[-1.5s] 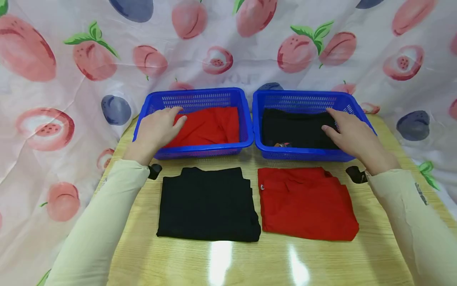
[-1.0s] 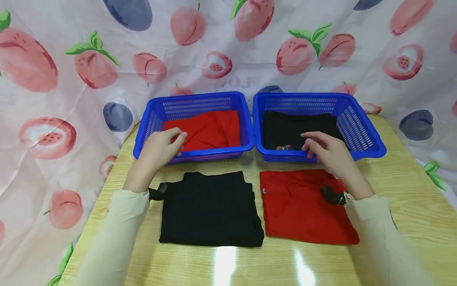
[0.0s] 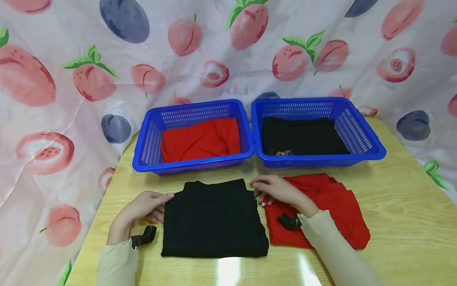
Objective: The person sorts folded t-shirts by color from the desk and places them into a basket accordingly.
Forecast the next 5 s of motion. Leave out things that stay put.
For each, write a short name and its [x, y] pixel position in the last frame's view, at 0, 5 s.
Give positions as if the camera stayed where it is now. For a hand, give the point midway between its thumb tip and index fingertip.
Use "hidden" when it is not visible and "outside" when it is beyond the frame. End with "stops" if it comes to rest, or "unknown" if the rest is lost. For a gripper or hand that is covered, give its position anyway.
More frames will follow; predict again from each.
folded black t-shirt: [213, 220] [221, 180]
left hand: [171, 202] [183, 192]
right hand: [253, 184] [259, 163]

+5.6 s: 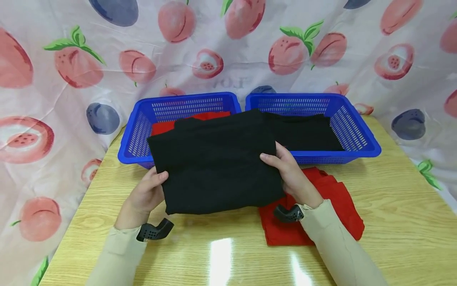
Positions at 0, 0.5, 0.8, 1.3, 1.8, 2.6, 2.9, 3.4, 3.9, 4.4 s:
folded black t-shirt: [218, 164] [233, 149] [249, 138] [265, 127] [275, 115] [278, 106] [282, 105] [290, 111] [295, 116] [293, 120]
left hand: [174, 170] [194, 146] [215, 132] [244, 122] [242, 110] [243, 104] [246, 107] [258, 117] [271, 133] [269, 137]
right hand: [262, 148] [277, 137] [291, 130] [308, 117] [326, 105] [319, 109] [321, 107] [327, 111] [331, 114] [328, 115]

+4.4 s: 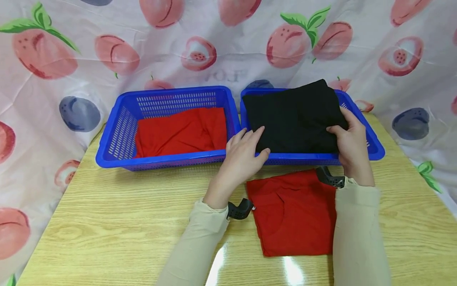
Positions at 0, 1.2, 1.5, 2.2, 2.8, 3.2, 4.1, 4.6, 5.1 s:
folded black t-shirt: [294, 120] [293, 125] [293, 126] [289, 131] [290, 132] stops
right hand: [331, 115] [329, 116] [328, 116] [325, 119] [330, 121] [335, 118] [345, 161] [348, 176] unknown

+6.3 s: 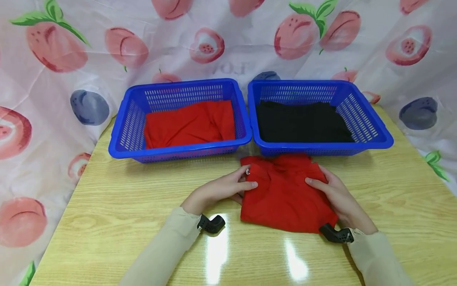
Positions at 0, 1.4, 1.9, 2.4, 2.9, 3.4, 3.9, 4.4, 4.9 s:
left hand: [258, 177] [256, 189] [255, 190] [256, 189] [255, 185] [254, 183] [254, 184] [256, 188] [256, 188]

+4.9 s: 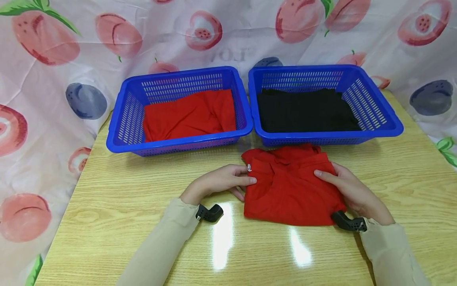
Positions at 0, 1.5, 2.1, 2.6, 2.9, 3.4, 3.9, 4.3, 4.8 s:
folded red t-shirt with white tag: [291, 187] [292, 185] [288, 184] [282, 185] [281, 183] [278, 179] [272, 167] [263, 150] [238, 126]
left hand: [258, 181] [257, 179] [255, 188] [257, 179] [256, 176] [251, 168] [241, 152] [227, 134] [198, 116]
right hand: [315, 170] [314, 170] [317, 169] [315, 172] [310, 173] [312, 169] [313, 162] [309, 157] [275, 143]

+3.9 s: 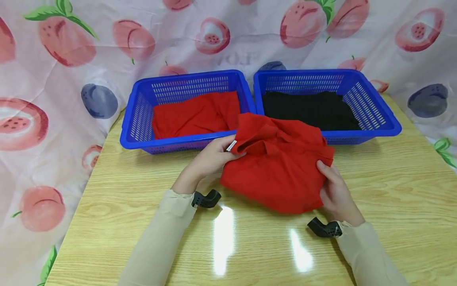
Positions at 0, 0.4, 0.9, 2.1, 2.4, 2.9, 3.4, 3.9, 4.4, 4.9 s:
folded red t-shirt with white tag: [278, 163] [269, 147] [246, 124] [216, 85] [220, 85] [198, 87] [197, 96] [197, 99] [195, 103] [195, 106]
left hand: [249, 149] [235, 131] [209, 114] [181, 100] [191, 107] [165, 104] [166, 109] [168, 110] [162, 118] [173, 118]
right hand: [316, 159] [313, 154] [281, 140] [252, 95] [252, 94] [233, 101] [227, 107] [222, 107] [218, 117] [222, 122]

